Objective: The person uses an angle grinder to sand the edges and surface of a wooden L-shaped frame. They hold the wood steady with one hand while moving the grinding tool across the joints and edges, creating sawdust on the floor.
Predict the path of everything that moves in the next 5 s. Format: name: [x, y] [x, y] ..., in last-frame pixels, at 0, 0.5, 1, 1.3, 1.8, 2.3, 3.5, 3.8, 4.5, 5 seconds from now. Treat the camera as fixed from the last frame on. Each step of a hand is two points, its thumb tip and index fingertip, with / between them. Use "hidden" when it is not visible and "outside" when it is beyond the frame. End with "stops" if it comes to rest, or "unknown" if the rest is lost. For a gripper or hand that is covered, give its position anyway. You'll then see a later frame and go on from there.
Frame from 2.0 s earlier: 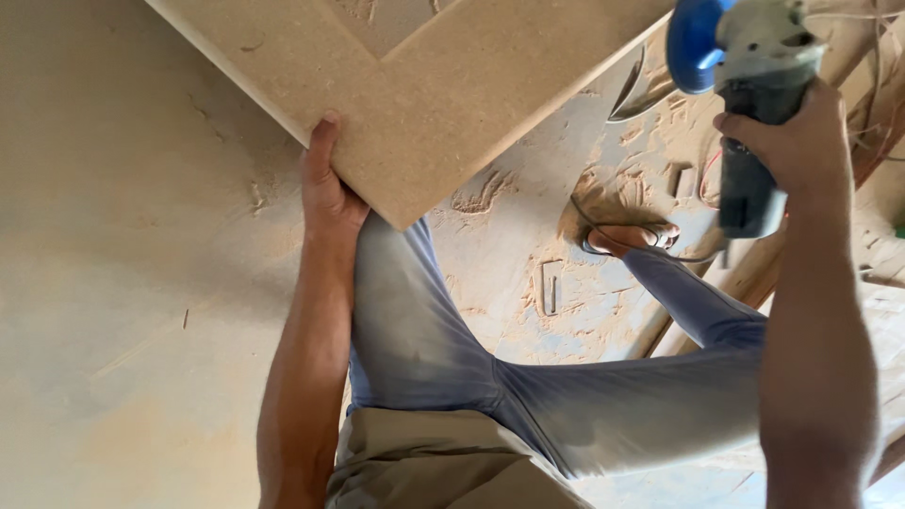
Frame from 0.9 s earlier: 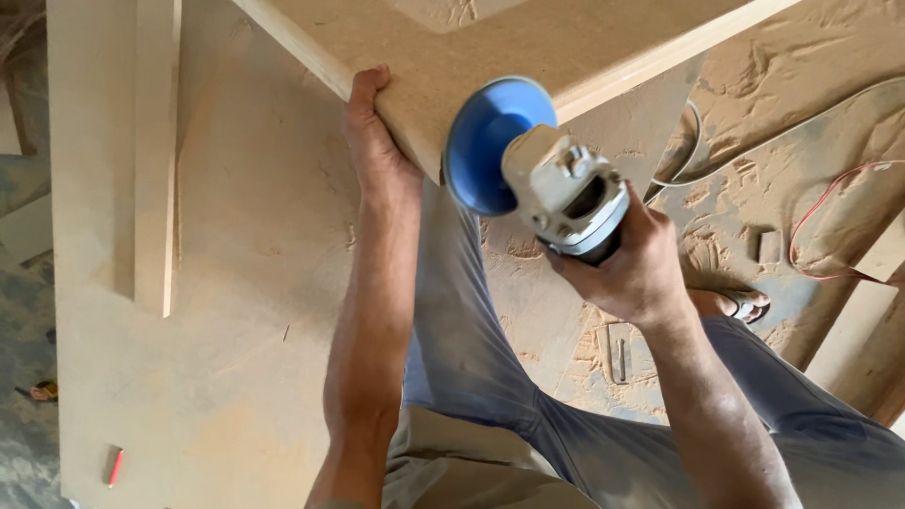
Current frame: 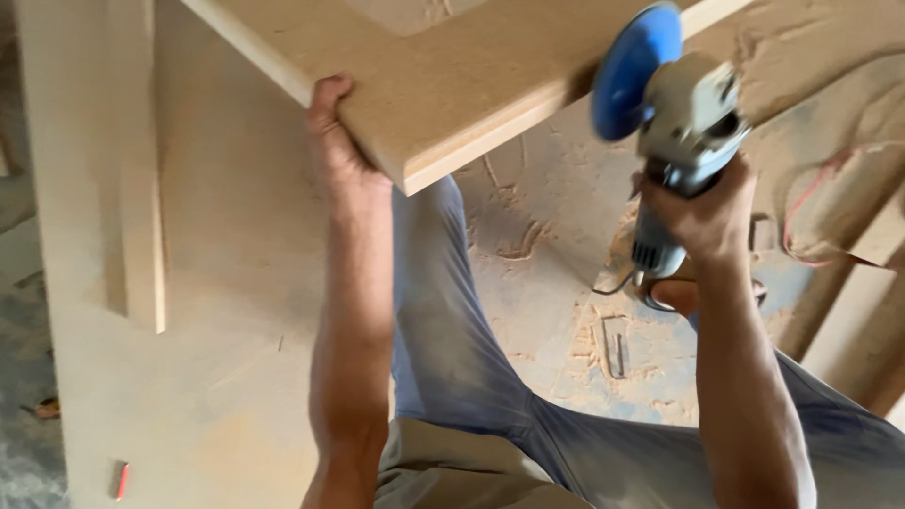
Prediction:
angle grinder with blue disc: [684, 134] [523, 181] [733, 105] [668, 119] [522, 168] [720, 102] [671, 126] [760, 135] [703, 186] [624, 214]
L-shaped wooden frame: [410, 92] [409, 62] [409, 89] [407, 73] [408, 42] [399, 74] [398, 86] [390, 115] [449, 173] [451, 176]
left hand: [343, 79]/[354, 65] [345, 58]/[367, 48] [343, 72]/[357, 62] [340, 52]/[348, 48] [346, 36]/[361, 27] [333, 51]/[341, 41] [329, 65]/[338, 58] [333, 102]/[348, 84] [402, 184]/[417, 169] [406, 185]/[424, 180]
right hand: [642, 179]/[666, 147] [530, 235]/[563, 179] [692, 143]/[711, 117] [635, 164]/[664, 125] [529, 217]/[567, 157] [680, 138]/[706, 109] [639, 160]/[673, 125] [719, 160]/[730, 142] [694, 204]/[690, 187] [616, 266]/[638, 219]

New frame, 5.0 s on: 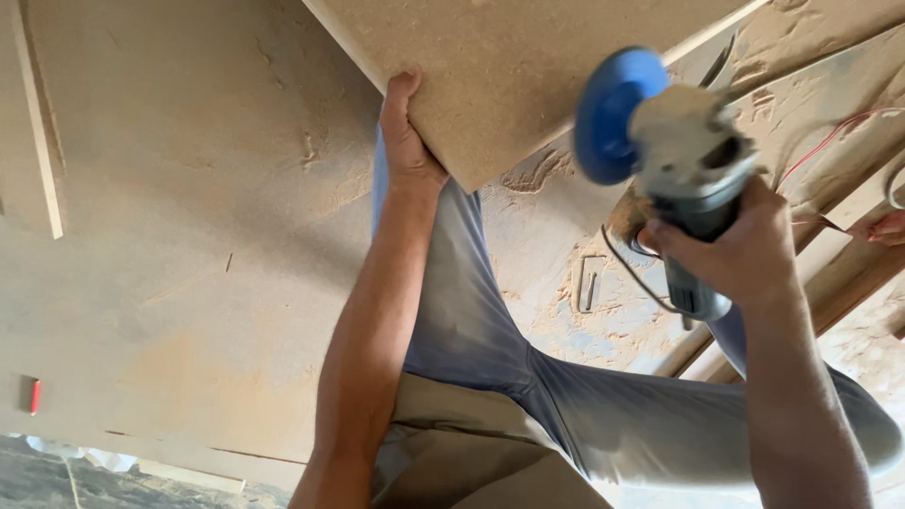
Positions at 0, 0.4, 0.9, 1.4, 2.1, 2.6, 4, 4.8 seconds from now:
angle grinder with blue disc: [686, 167] [580, 199] [818, 117] [600, 206] [894, 170] [839, 190] [624, 186] [858, 208]
L-shaped wooden frame: [474, 71] [480, 66] [479, 78] [487, 73] [475, 73] [480, 66] [480, 75] [517, 44]
left hand: [418, 75]/[431, 67] [420, 76]/[437, 66] [418, 82]/[436, 67] [421, 80]/[438, 60] [415, 80]/[429, 55] [418, 73]/[430, 49] [419, 87]/[434, 67] [427, 42]/[446, 19]
right hand: [661, 227]/[697, 175] [592, 263]/[628, 215] [770, 171]/[821, 123] [633, 276]/[666, 223] [854, 194]/[876, 164] [828, 219]/[797, 189] [624, 253]/[667, 195] [827, 232]/[820, 211]

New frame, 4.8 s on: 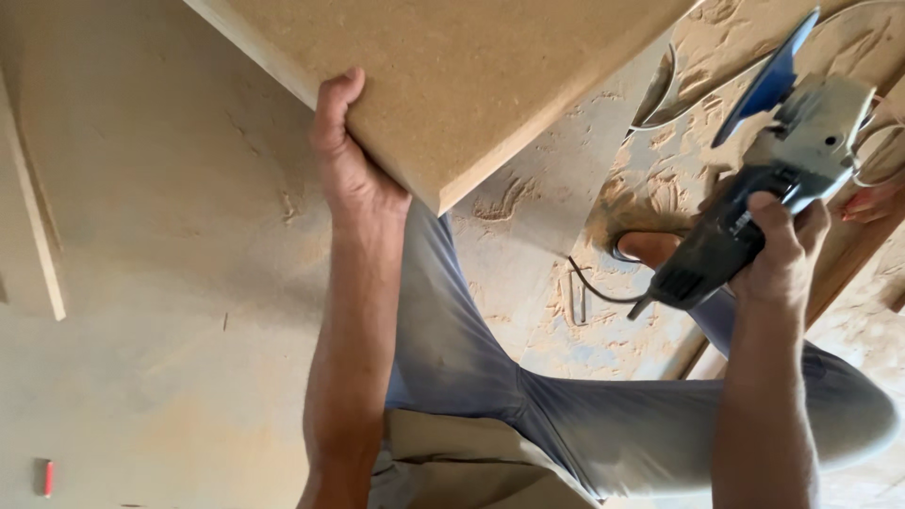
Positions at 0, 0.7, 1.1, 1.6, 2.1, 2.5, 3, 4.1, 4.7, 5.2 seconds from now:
angle grinder with blue disc: [778, 173] [674, 181] [590, 171] [658, 152] [688, 154] [726, 182] [655, 174] [591, 183] [658, 181] [818, 203]
L-shaped wooden frame: [438, 71] [456, 42] [442, 34] [443, 52] [439, 60] [434, 102] [426, 120] stops
left hand: [352, 80]/[373, 57] [359, 38]/[377, 24] [359, 44]/[376, 31] [352, 40]/[370, 25] [346, 40]/[366, 22] [370, 110]/[380, 96] [370, 124]/[389, 105] [376, 130]/[391, 112] [374, 131]/[391, 112] [466, 195]/[354, 147]
right hand: [754, 199]/[748, 180] [638, 257]/[683, 180] [616, 246]/[648, 183] [639, 224]/[665, 165] [653, 205]/[673, 164] [722, 206]/[707, 179] [627, 228]/[648, 188] [585, 241]/[622, 189] [632, 230]/[663, 189] [804, 205]/[815, 192]

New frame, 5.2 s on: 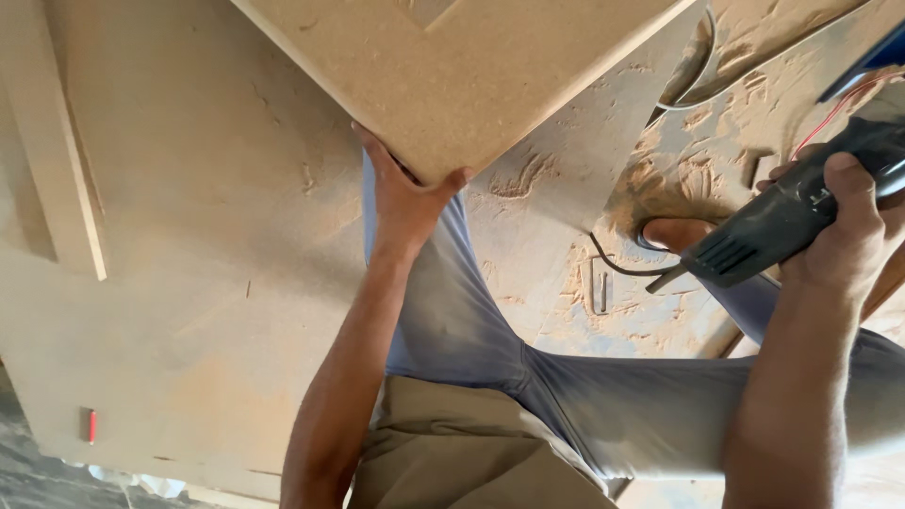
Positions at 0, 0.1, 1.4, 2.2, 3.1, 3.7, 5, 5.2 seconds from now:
angle grinder with blue disc: [841, 170] [845, 172] [862, 175] [875, 164] [688, 174] [545, 187] [761, 86] [766, 88]
L-shaped wooden frame: [431, 92] [428, 91] [434, 80] [406, 70] [365, 66] [382, 60] [370, 84] [374, 79]
left hand: [469, 168]/[359, 121] [465, 166]/[353, 121] [498, 149]/[485, 75] [430, 169]/[449, 64] [359, 186]/[384, 63] [368, 180]/[401, 55] [375, 203]/[384, 97] [371, 202]/[386, 97]
right hand: [825, 171]/[838, 159] [830, 170]/[843, 157] [837, 185]/[835, 170] [895, 177]/[837, 154] [655, 217]/[693, 175] [561, 239]/[602, 182] [730, 125]/[772, 88] [726, 129]/[762, 102]

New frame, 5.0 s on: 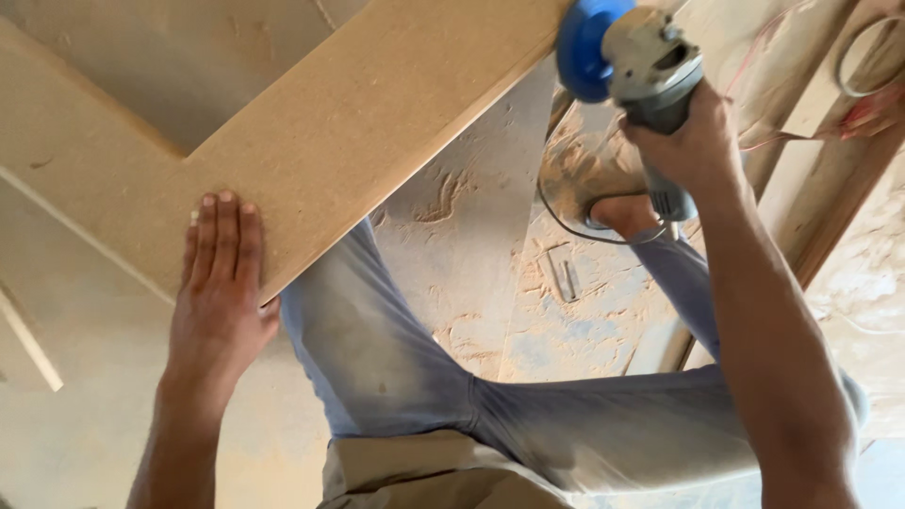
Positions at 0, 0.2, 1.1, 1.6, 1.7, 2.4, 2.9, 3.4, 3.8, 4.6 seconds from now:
angle grinder with blue disc: [651, 82] [655, 84] [734, 28] [486, 205] [461, 219] [690, 48] [464, 218] [662, 78] [513, 183] [617, 110]
L-shaped wooden frame: [233, 191] [236, 184] [243, 191] [250, 191] [247, 194] [242, 184] [251, 197] [254, 195] [252, 202] [242, 195]
left hand: [277, 293]/[246, 205] [272, 295]/[247, 204] [273, 293]/[241, 211] [296, 292]/[264, 208] [295, 293]/[263, 208] [290, 277]/[271, 200] [350, 103]/[353, 58] [351, 105]/[351, 62] [349, 109]/[352, 66] [344, 113]/[346, 65]
right hand: [627, 128]/[665, 81] [623, 135]/[657, 96] [692, 71]/[724, 34] [519, 244]/[542, 193] [496, 257]/[510, 201] [661, 111]/[696, 63] [498, 262]/[516, 211] [630, 141]/[679, 89] [548, 228]/[574, 174] [635, 167]/[671, 119]

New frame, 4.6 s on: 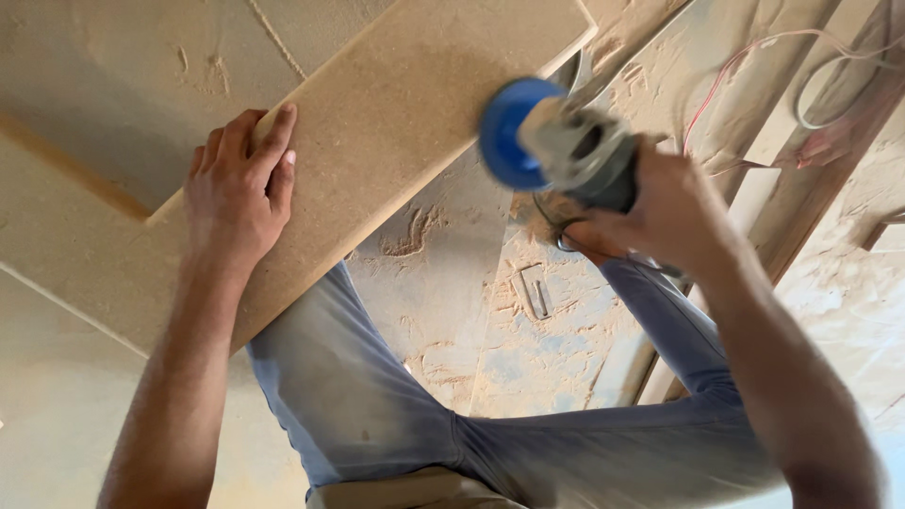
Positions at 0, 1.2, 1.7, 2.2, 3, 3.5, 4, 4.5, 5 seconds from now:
angle grinder with blue disc: [577, 153] [613, 152] [405, 289] [645, 95] [666, 91] [460, 241] [776, 96] [852, 168] [571, 213]
L-shaped wooden frame: [177, 254] [184, 268] [196, 246] [184, 255] [189, 261] [195, 265] [190, 253] [192, 187] [159, 222]
left hand: [290, 157]/[290, 108] [246, 375]/[213, 305] [224, 354]/[189, 290] [216, 380]/[174, 300] [227, 373]/[183, 305] [230, 370]/[190, 302] [221, 361]/[189, 291] [192, 296]/[181, 213] [176, 304]/[162, 258]
right hand: [595, 212]/[629, 162] [595, 190]/[603, 159] [447, 324]/[453, 275] [621, 153]/[661, 104] [636, 153]/[681, 99] [518, 275]/[534, 227] [741, 128]/[765, 98] [831, 167]/[837, 132] [570, 238]/[565, 207]

